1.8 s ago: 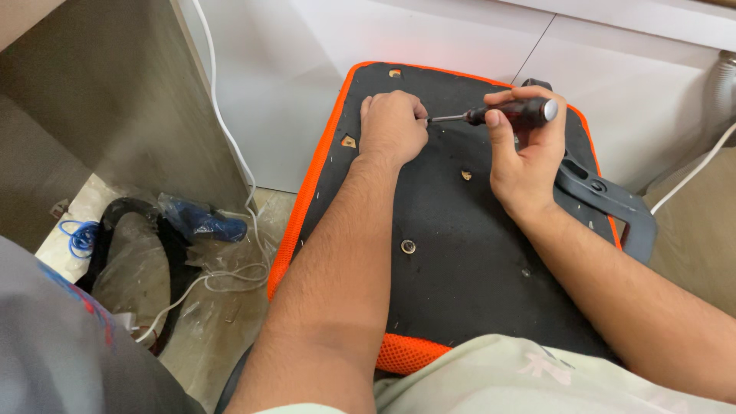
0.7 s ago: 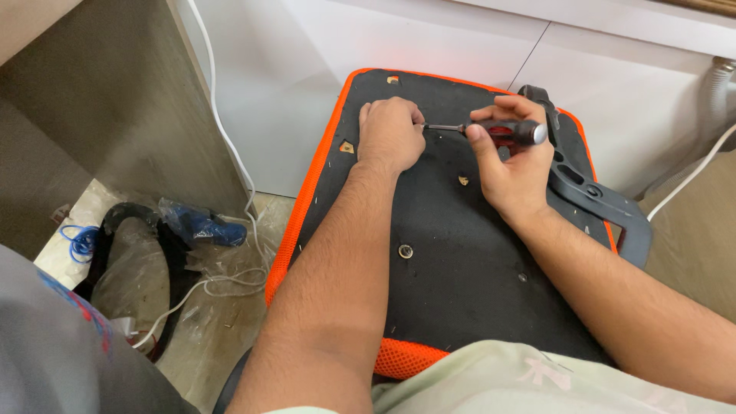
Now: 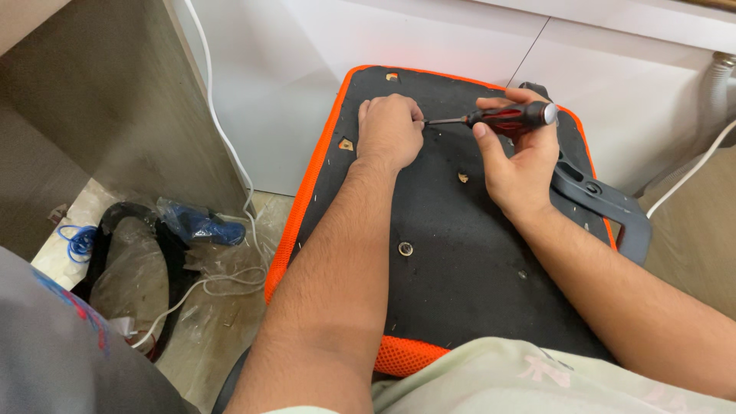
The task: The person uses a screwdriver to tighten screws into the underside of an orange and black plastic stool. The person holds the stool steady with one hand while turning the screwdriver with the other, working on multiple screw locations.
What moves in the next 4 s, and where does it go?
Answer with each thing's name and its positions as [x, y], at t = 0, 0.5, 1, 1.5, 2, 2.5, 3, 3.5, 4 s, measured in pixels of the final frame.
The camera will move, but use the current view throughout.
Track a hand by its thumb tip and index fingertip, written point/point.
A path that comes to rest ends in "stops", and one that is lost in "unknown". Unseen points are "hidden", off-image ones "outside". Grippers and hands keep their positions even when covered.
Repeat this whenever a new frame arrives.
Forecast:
red and black screwdriver: [501, 118] [504, 116] [502, 119] [499, 126] [502, 118] [499, 126] [498, 129] [497, 138] [499, 136]
right hand: [478, 128]/[512, 94] [487, 121]/[526, 95] [480, 125]/[525, 93] [477, 134]/[521, 97] [484, 127]/[529, 95] [471, 126]/[512, 99] [474, 129]/[512, 102] [468, 130]/[492, 122] [467, 128]/[490, 127]

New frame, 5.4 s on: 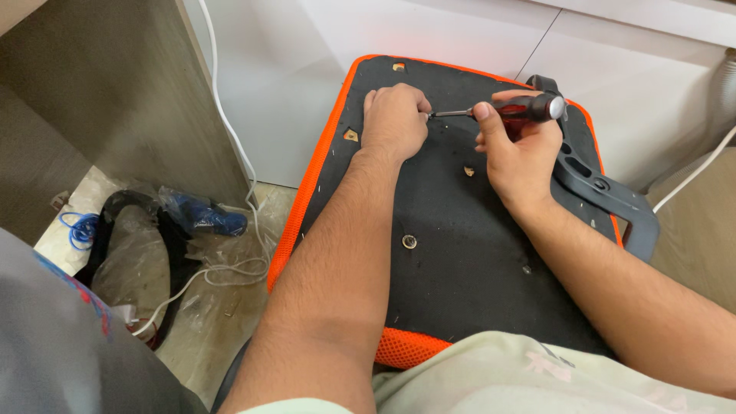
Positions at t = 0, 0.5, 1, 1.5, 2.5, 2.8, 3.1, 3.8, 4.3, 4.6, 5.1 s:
red and black screwdriver: [509, 109] [498, 113] [506, 123] [504, 122] [508, 126] [507, 114] [510, 115] [505, 121] [506, 116] stops
right hand: [480, 110]/[495, 101] [475, 121]/[492, 103] [476, 119]/[488, 110] [476, 125]/[492, 108] [480, 117]/[494, 118] [482, 120]/[498, 102] [489, 109]/[495, 107] [478, 122]/[494, 109] [479, 123]/[494, 101] [482, 118]/[512, 95] [494, 111]/[513, 96]

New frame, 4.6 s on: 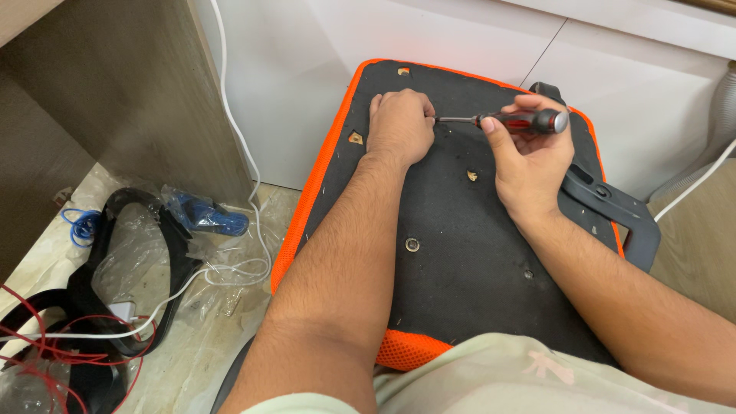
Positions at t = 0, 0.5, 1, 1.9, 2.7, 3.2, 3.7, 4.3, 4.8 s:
red and black screwdriver: [514, 121] [516, 122] [515, 118] [517, 123] [510, 135] [508, 140] [513, 134] [511, 136] [507, 138]
right hand: [489, 123]/[520, 101] [502, 116]/[521, 102] [495, 124]/[532, 99] [498, 126]/[535, 95] [488, 137]/[497, 126] [482, 131]/[499, 127] [483, 131]/[497, 119] [482, 128]/[496, 123] [477, 132]/[492, 123]

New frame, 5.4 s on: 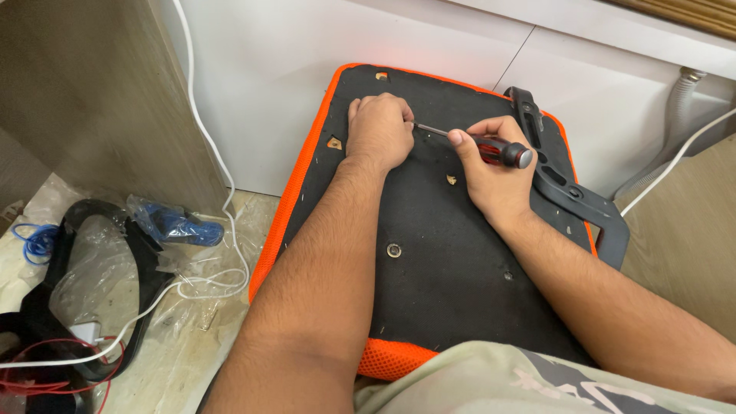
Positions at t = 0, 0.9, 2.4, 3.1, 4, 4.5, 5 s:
red and black screwdriver: [484, 145] [490, 143] [497, 119] [481, 85] [429, 70] [434, 61] [418, 37]
left hand: [408, 125]/[411, 124] [408, 124]/[411, 123] [403, 123]/[416, 120] [418, 126]/[421, 111] [426, 104]/[420, 105] [428, 98]/[421, 103] [419, 100]/[416, 104]
right hand: [454, 136]/[474, 136] [465, 135]/[478, 130] [481, 125]/[514, 101] [466, 93]/[486, 67] [448, 141]/[453, 101] [446, 141]/[448, 110] [446, 141]/[448, 112]

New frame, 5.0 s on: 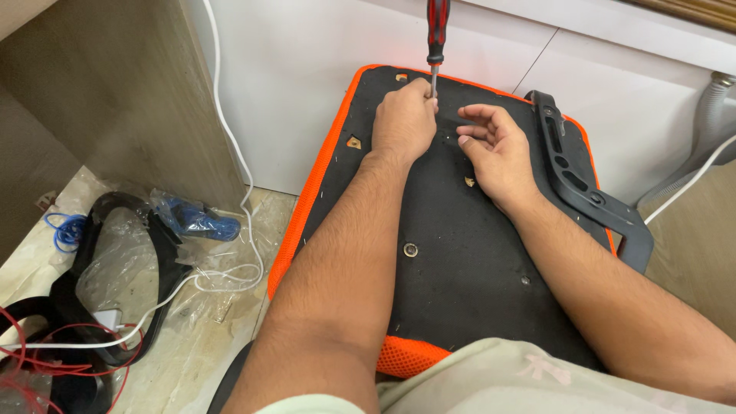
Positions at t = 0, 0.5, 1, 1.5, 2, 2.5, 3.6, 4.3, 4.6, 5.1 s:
red and black screwdriver: [437, 37] [483, 112] [518, 107] [525, 117] [522, 117] [529, 114] [524, 113] [526, 114] [526, 105] [521, 114]
left hand: [435, 99]/[433, 103] [444, 106]/[446, 110] [468, 108]/[473, 106] [434, 135]/[426, 132] [433, 118]/[431, 127] [431, 131]/[436, 121] [424, 132]/[435, 121] [446, 127]/[438, 123] [443, 128]/[437, 122] [431, 129]/[434, 103]
right hand: [461, 141]/[464, 112] [473, 123]/[478, 104] [521, 102]/[514, 104] [523, 110]/[528, 107] [520, 111]/[523, 109] [517, 109]/[537, 105] [517, 99]/[527, 101] [546, 96]/[542, 91] [563, 93]/[583, 72] [538, 93]/[569, 87]

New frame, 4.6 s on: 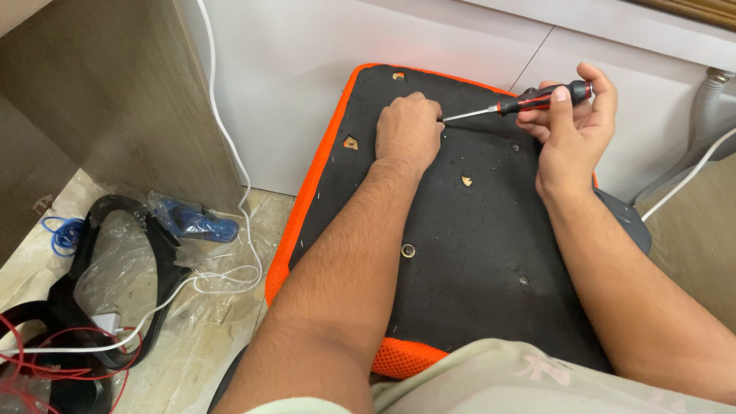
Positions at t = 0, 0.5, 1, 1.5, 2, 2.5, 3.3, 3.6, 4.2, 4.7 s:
left hand: [441, 126]/[435, 120] [429, 127]/[432, 101] [427, 120]/[432, 104] [432, 121]/[429, 110] [431, 123]/[428, 113] stops
right hand: [562, 90]/[582, 68] [537, 90]/[568, 84] [546, 95]/[559, 98] [539, 95]/[559, 98] [544, 105]/[565, 91] [538, 86]/[558, 89] [536, 94]/[557, 93] [547, 96]/[560, 87] [553, 93]/[565, 79] [531, 90]/[541, 87]

